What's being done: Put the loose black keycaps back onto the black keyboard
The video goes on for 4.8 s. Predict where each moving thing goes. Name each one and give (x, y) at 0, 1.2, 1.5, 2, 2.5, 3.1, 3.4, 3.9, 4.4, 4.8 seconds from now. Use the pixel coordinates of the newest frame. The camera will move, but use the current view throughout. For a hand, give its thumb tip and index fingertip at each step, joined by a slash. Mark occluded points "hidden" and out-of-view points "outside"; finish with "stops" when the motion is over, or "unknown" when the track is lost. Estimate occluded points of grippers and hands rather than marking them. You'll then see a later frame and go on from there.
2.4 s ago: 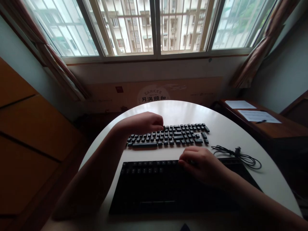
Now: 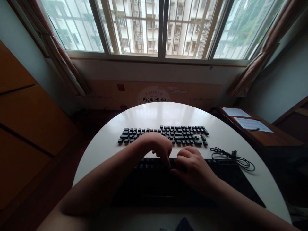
black keycap: hidden hidden hidden hidden hidden (156, 128) (156, 128) (154, 119) (176, 125) (175, 160)
left hand: (169, 170)/(164, 163) (163, 123)/(162, 125) (159, 121)/(161, 121) (157, 127)/(163, 126) (156, 128)/(161, 127) (152, 126)/(157, 127) (153, 128)/(157, 129) (155, 122)/(157, 122) (174, 128)/(176, 128) (170, 165)/(176, 162)
right hand: (173, 170)/(180, 169) (183, 165)/(198, 175) (182, 161)/(195, 171) (183, 159)/(196, 169) (182, 159)/(195, 169) (183, 158)/(196, 168) (183, 159)/(196, 168) (185, 156)/(195, 165) (188, 149)/(197, 160) (188, 149)/(196, 159)

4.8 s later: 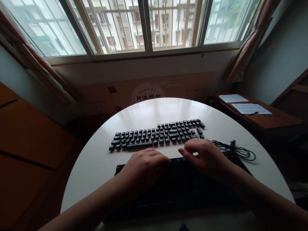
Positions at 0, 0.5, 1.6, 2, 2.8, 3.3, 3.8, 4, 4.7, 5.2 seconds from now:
black keycap: (169, 163) (171, 166) (169, 165) hidden hidden hidden (169, 170) (169, 170) hidden hidden
left hand: (163, 169)/(170, 165) (166, 170)/(171, 171) (165, 173)/(168, 164) (166, 165)/(166, 156) (169, 168)/(169, 162) (166, 162)/(170, 161) (128, 127)/(127, 144) (151, 146)/(143, 157) (163, 183)/(163, 180) (165, 188)/(162, 186)
right hand: (181, 150)/(191, 159) (180, 168)/(176, 171) (176, 169)/(172, 166) (175, 170)/(173, 169) (179, 169)/(175, 165) (179, 164)/(180, 166) (182, 172)/(169, 174) (180, 171)/(169, 174) (167, 127)/(164, 129) (155, 124)/(157, 122)

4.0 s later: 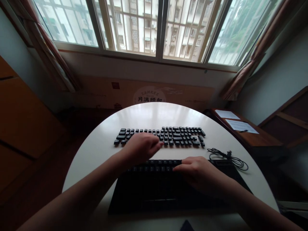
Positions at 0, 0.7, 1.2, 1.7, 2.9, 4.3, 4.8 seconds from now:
black keycap: (163, 128) (163, 128) (163, 128) (163, 128) (186, 148) (179, 168) (179, 170)
left hand: (163, 144)/(153, 153) (168, 180)/(169, 178) (169, 186)/(167, 184) (169, 185)/(166, 186) (165, 158)/(160, 161) (168, 166)/(164, 165) (170, 168)/(164, 167)
right hand: (185, 172)/(174, 173) (174, 129)/(171, 131) (160, 126)/(162, 124) (160, 127)/(161, 125) (186, 150)/(180, 147) (182, 173)/(182, 172) (184, 172)/(180, 172)

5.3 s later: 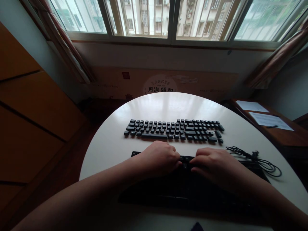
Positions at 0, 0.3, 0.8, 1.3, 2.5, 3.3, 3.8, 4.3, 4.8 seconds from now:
black keycap: (179, 121) (179, 121) (179, 121) (179, 121) (179, 121) (180, 119) (199, 152) (194, 163) (194, 164)
left hand: (180, 163)/(172, 162) (180, 163)/(172, 162) (179, 163)/(177, 161) (180, 163)/(193, 166) (178, 165)/(185, 167) (176, 164)/(180, 168) (168, 149)/(173, 154) (176, 152)/(169, 154) (176, 152)/(169, 155)
right hand: (196, 168)/(192, 166) (194, 169)/(191, 167) (193, 169)/(197, 170) (197, 175)/(201, 168) (177, 117)/(178, 114) (175, 116)/(175, 115) (201, 155)/(196, 153) (201, 167)/(202, 171) (198, 166)/(201, 172)

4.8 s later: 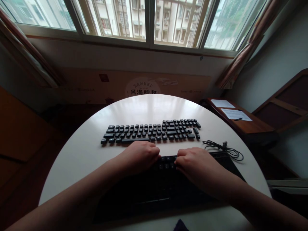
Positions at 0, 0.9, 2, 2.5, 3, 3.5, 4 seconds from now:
black keycap: (164, 121) (164, 121) (164, 121) (164, 121) (164, 121) (162, 119) (186, 156)
left hand: (158, 156)/(151, 160) (158, 155)/(152, 160) (152, 146)/(144, 152) (169, 184)/(167, 182) (165, 189)/(163, 184) (164, 186)/(163, 185) (166, 171)/(161, 173)
right hand: (179, 166)/(183, 172) (182, 165)/(183, 172) (177, 173)/(170, 179) (176, 130)/(170, 133) (161, 120)/(163, 118) (159, 118)/(161, 118) (188, 156)/(188, 155)

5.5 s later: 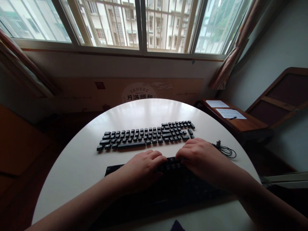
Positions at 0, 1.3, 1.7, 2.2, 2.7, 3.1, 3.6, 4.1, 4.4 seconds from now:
black keycap: (163, 124) (163, 124) (163, 124) (161, 124) (184, 147) (187, 161) (185, 162) (185, 163) hidden
left hand: (159, 175)/(167, 165) (172, 209)/(180, 170) (171, 207)/(178, 170) (171, 207)/(178, 170) (169, 199)/(178, 167) (164, 183)/(173, 162) stops
right hand: (185, 160)/(183, 166) (171, 125)/(170, 126) (163, 124)/(164, 122) (160, 123)/(162, 122) (187, 148)/(183, 147) (191, 164)/(186, 163) (190, 166)/(190, 169) (189, 165)/(191, 171) (190, 163)/(187, 166)

